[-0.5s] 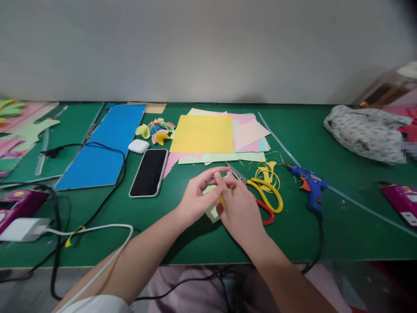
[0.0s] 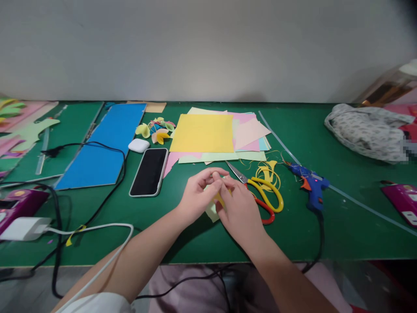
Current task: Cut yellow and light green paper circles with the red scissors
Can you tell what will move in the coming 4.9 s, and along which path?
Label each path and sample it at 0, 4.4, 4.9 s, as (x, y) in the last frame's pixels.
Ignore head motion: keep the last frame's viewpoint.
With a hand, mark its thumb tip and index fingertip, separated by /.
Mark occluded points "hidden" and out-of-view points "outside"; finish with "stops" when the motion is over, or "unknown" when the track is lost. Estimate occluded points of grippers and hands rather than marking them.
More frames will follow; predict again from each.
light green paper piece: (212, 209) (260, 154) (257, 163)
yellow paper circle: (220, 199) (246, 152) (252, 162)
left hand: (222, 178)/(227, 177) (260, 155)/(255, 151) (266, 163)/(260, 161)

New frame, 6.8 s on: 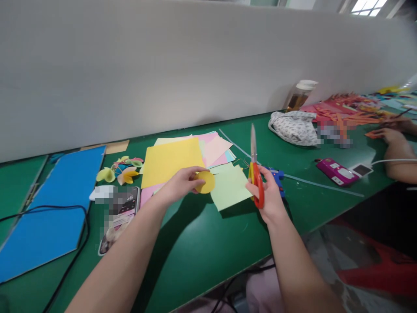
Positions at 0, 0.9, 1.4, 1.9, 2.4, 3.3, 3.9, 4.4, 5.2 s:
light green paper piece: (231, 189) (224, 162) (198, 155) (187, 161) (188, 162) (190, 162) (193, 164) (188, 163) (175, 160)
yellow paper circle: (205, 182) (204, 195) stops
red and yellow scissors: (255, 172) (239, 194) (231, 184) (219, 192) (219, 192) (219, 193) (220, 193) (221, 194) (216, 194)
left hand: (209, 182)/(211, 175) (216, 166)/(215, 162) (196, 154)/(192, 144) (187, 160)/(182, 150) (187, 161)/(183, 150) (188, 162)/(184, 149) (190, 162)/(187, 151) (185, 162)/(183, 150) (169, 157)/(168, 141)
right hand: (243, 184)/(253, 168) (244, 187)/(232, 179) (232, 193)/(229, 179) (212, 210)/(217, 186) (215, 205)/(217, 185) (219, 207)/(215, 187) (217, 208)/(215, 192) (218, 205)/(212, 195) (219, 204)/(214, 198)

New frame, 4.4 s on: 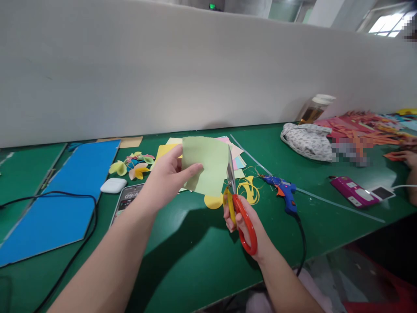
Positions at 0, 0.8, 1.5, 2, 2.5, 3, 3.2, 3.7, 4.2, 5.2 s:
light green paper piece: (206, 165) (194, 161) (196, 155) (206, 157) (204, 153) (200, 149) (204, 151) (205, 152) (204, 150) (205, 155)
left hand: (204, 164)/(201, 152) (190, 158)/(188, 142) (208, 168)/(203, 157) (219, 172)/(214, 166) (214, 167)/(210, 163) (207, 162)/(195, 154) (209, 163)/(198, 153) (210, 164)/(200, 154) (204, 160)/(193, 146) (211, 162)/(208, 158)
right hand: (233, 212)/(224, 200) (234, 211)/(226, 204) (228, 211)/(224, 206) (229, 212)/(227, 207) (231, 211)/(226, 205) (231, 210)/(227, 208) (231, 209)/(224, 203) stops

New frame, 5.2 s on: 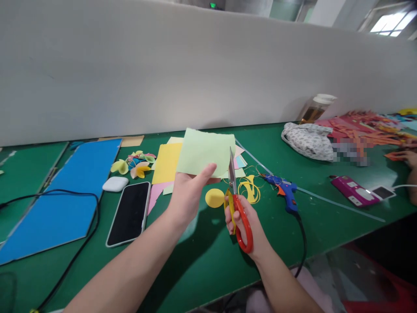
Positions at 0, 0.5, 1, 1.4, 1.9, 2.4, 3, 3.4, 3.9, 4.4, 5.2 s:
light green paper piece: (207, 154) (211, 156) (206, 147) (210, 151) (203, 151) (205, 152) (210, 151) (214, 154) (219, 155) (215, 149) (210, 156)
left hand: (214, 161)/(211, 157) (221, 168)/(217, 166) (212, 161)/(209, 161) (216, 165)/(212, 167) (217, 164)/(211, 158) (219, 168)/(212, 164) (217, 167)/(208, 158) (220, 169)/(212, 162) (220, 171)/(213, 156) (210, 163)/(200, 145) (216, 170)/(203, 142)

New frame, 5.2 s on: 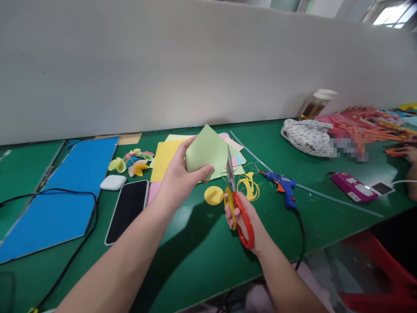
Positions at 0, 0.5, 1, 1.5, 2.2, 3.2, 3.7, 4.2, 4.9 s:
light green paper piece: (208, 153) (205, 148) (208, 152) (209, 157) (205, 156) (203, 158) (197, 154) (223, 188) (248, 180)
red and yellow scissors: (235, 197) (234, 198) (237, 198) (237, 197) (235, 198) (235, 198) (234, 197) (254, 188) (271, 182)
left hand: (214, 167)/(201, 138) (205, 159)/(178, 128) (205, 161)/(184, 127) (210, 165)/(187, 128) (207, 165)/(183, 127) (204, 166)/(188, 128) (197, 156)/(178, 125) (225, 187)/(221, 186) (216, 199)/(220, 180)
right hand: (231, 200)/(225, 198) (226, 204)/(224, 199) (232, 197)/(226, 198) (228, 206)/(224, 196) (232, 191)/(224, 198) (231, 195)/(224, 198) (230, 198)/(227, 200) (235, 196)/(245, 187) (249, 186)/(265, 180)

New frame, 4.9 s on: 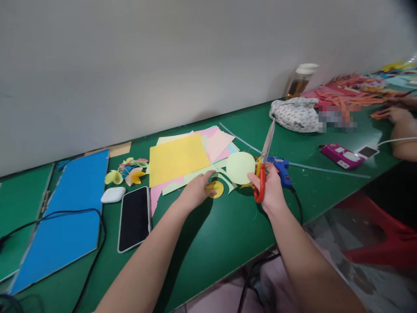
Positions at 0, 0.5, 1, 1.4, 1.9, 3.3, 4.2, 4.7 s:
light green paper piece: (240, 168) (239, 171) (213, 203) stops
yellow paper circle: (216, 189) (209, 168) (200, 157) (194, 158) (200, 160) (198, 158) (195, 157) (193, 156)
red and yellow scissors: (263, 166) (262, 167) (246, 179) (230, 192) stops
left hand: (215, 191)/(216, 173) (213, 170)/(209, 161) (206, 160)/(202, 151) (203, 160)/(201, 153) (207, 163)/(205, 156) (206, 162)/(202, 151) (201, 158)/(195, 146) (200, 156)/(194, 144)
right hand: (242, 173)/(257, 165) (242, 175)/(253, 168) (230, 183)/(236, 175) (215, 201)/(219, 193) (214, 200)/(219, 193) (212, 202)/(219, 195) (212, 204)/(221, 199) (212, 203)/(222, 200)

